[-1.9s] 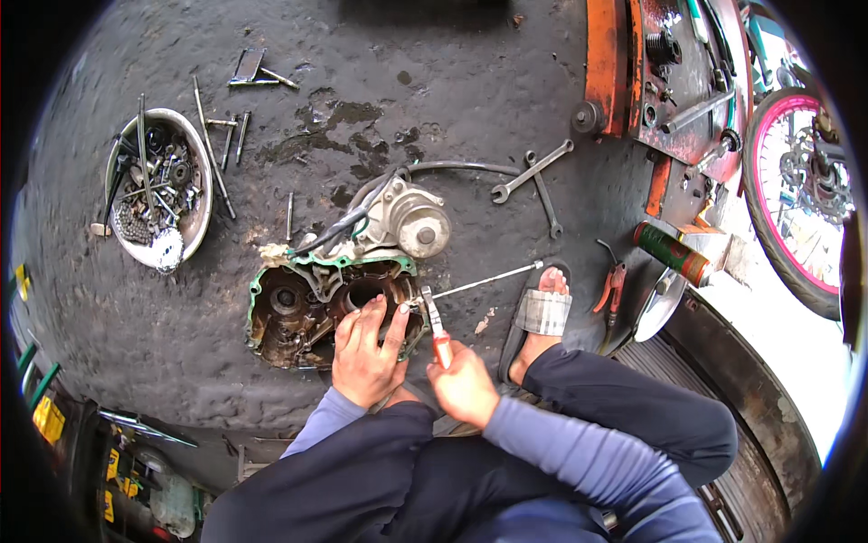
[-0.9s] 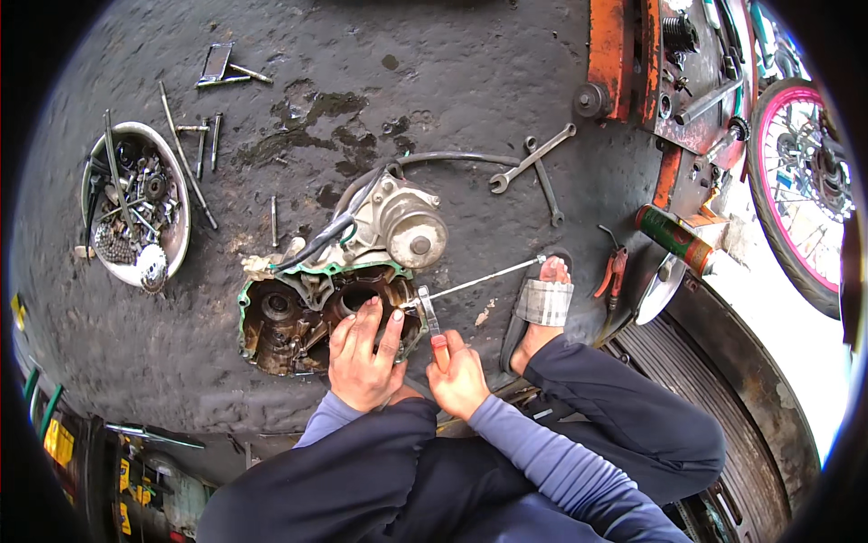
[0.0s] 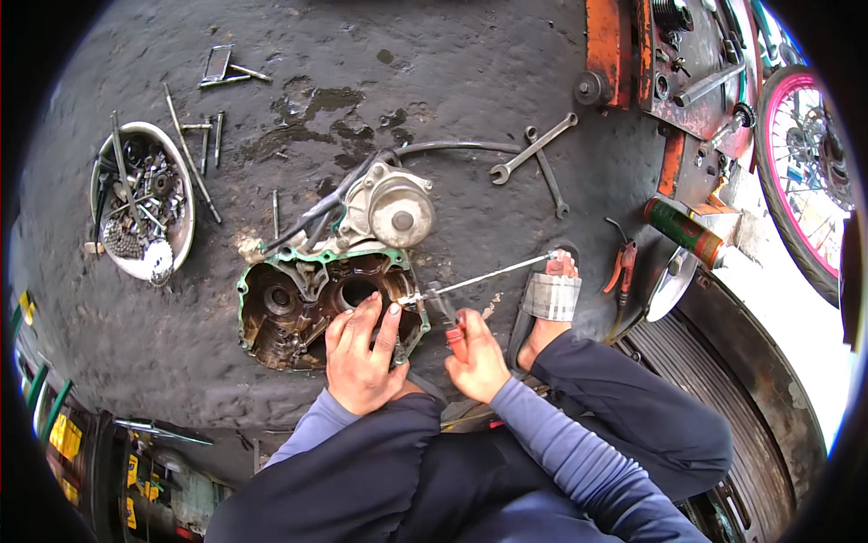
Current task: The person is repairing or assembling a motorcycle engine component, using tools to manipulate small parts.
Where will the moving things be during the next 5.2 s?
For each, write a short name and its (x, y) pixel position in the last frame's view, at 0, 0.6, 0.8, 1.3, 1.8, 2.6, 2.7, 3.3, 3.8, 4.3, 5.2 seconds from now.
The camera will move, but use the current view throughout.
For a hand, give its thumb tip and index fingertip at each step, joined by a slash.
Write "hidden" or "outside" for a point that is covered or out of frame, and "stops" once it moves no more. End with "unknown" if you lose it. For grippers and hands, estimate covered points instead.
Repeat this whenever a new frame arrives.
engine crankcase half with starter motor and long stud: (342, 282) (329, 288) (328, 287) (314, 312) (296, 322) (292, 302) (291, 302) (300, 286) (319, 324) (349, 325) (307, 278)
red-handled combination pliers: (454, 333) (413, 330) (411, 334) (437, 348) (466, 349) (483, 295) (473, 301) (434, 291) (475, 352) (504, 357) (420, 245)
left hand: (398, 361)/(391, 303) (335, 424)/(261, 289) (351, 402)/(276, 335) (389, 397)/(335, 367) (383, 395)/(363, 373) (366, 397)/(306, 350) (363, 396)/(302, 350) (342, 393)/(278, 343) (410, 391)/(393, 365) (439, 381)/(442, 362) (309, 366)/(264, 301)
right hand: (453, 355)/(459, 319) (434, 358)/(424, 298) (430, 363)/(422, 301) (445, 368)/(445, 324) (474, 385)/(465, 347) (490, 312)/(475, 262) (481, 305)/(461, 258) (445, 299)/(427, 246) (463, 405)/(474, 362) (503, 393)/(508, 400) (425, 255)/(406, 225)

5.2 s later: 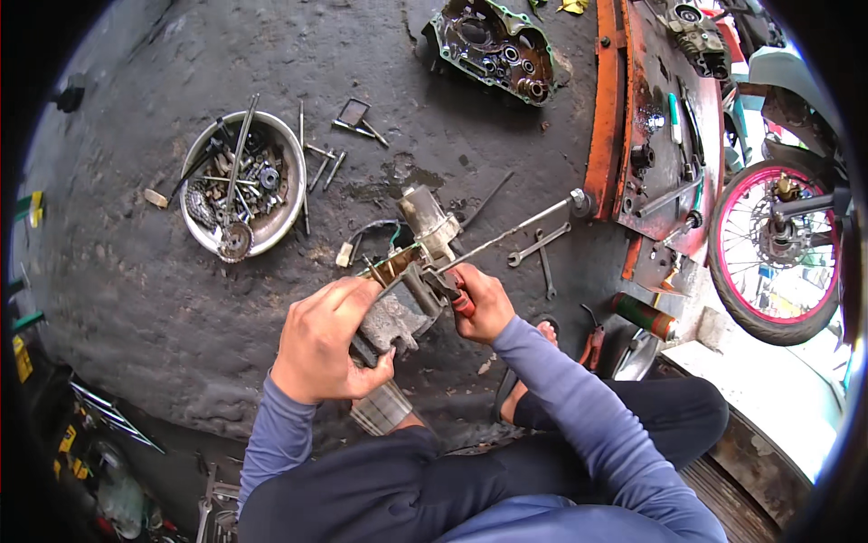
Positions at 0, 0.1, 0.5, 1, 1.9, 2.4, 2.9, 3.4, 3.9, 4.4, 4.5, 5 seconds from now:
engine crankcase half with starter motor and long stud: (404, 285) (403, 289) (395, 301) (401, 300) (388, 301) (395, 312) (404, 310) (414, 290) (407, 289) (352, 271) (350, 267) (359, 269)
red-handled combination pliers: (457, 295) (456, 306) (457, 349) (464, 348) (477, 344) (491, 360) (495, 368) (456, 322) (499, 326) (526, 344) (517, 341) (471, 332)
left hand: (383, 350)/(376, 289) (378, 354)/(371, 293) (400, 373)/(395, 322) (394, 369)/(386, 318) (415, 386)/(408, 334) (439, 398)/(439, 354) (435, 398)/(435, 354) (391, 365)/(381, 314) (373, 366)/(363, 307) (304, 328)/(271, 252) (298, 324)/(264, 247) (309, 328)/(272, 250)
right hand: (457, 303)/(452, 278) (459, 315)/(454, 289) (454, 394)/(464, 361) (468, 377)/(472, 326) (476, 360)/(476, 337) (491, 412)/(497, 423) (501, 423)/(507, 397) (465, 338)/(462, 312) (508, 350)/(506, 299) (530, 362)/(542, 338) (525, 352)/(536, 333) (484, 352)/(479, 334)

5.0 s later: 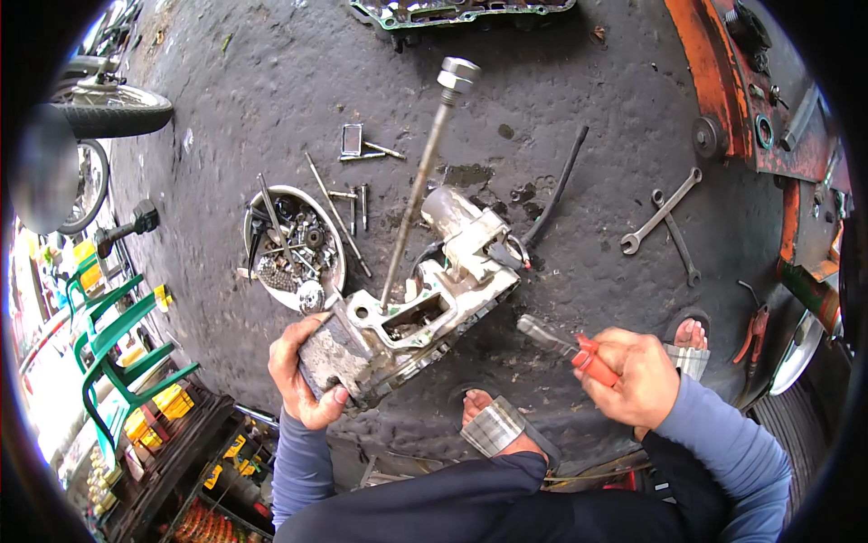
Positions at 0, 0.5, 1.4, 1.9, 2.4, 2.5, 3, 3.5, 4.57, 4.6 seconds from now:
engine crankcase half with starter motor and long stud: (411, 312) (446, 332) (446, 340) (425, 338) (408, 338) (406, 341) (415, 339) (458, 331) (434, 348) (434, 348)
red-handled combination pliers: (580, 356) (538, 342) (541, 351) (541, 346) (533, 324) (532, 325) (614, 326) (631, 312) stops
silver combination wrench: (662, 212) (662, 212) (662, 212) (662, 212) (662, 212) (662, 212) (662, 212) (657, 223) (727, 273) (724, 271)
left hand: (349, 392)/(312, 319) (425, 429)/(393, 390) (428, 431)/(399, 392) (414, 416)/(386, 368) (402, 403)/(370, 345) (400, 400)/(367, 343) (412, 409)/(380, 354) (452, 434)/(404, 389) (472, 425)/(427, 392) (472, 425)/(427, 393)
right hand: (595, 383)/(588, 359) (553, 362)/(539, 331) (547, 353)/(538, 313) (549, 354)/(530, 313) (542, 339)/(528, 313) (548, 344)/(533, 316) (621, 348)/(604, 301) (683, 221)/(681, 191) (749, 220)/(732, 250) (746, 219)/(723, 245)

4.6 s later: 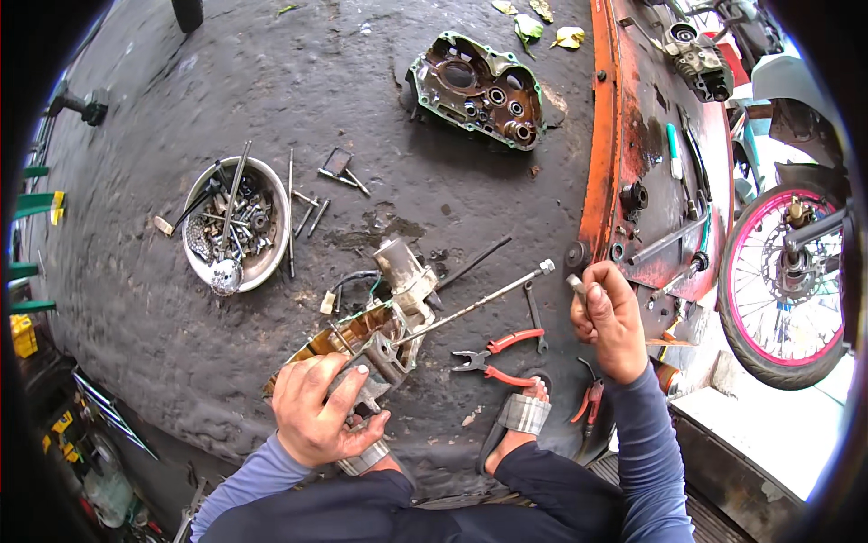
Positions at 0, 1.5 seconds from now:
silver combination wrench: (579, 292) (541, 264)
right hand: (592, 282)/(577, 297) (545, 287)/(556, 248)

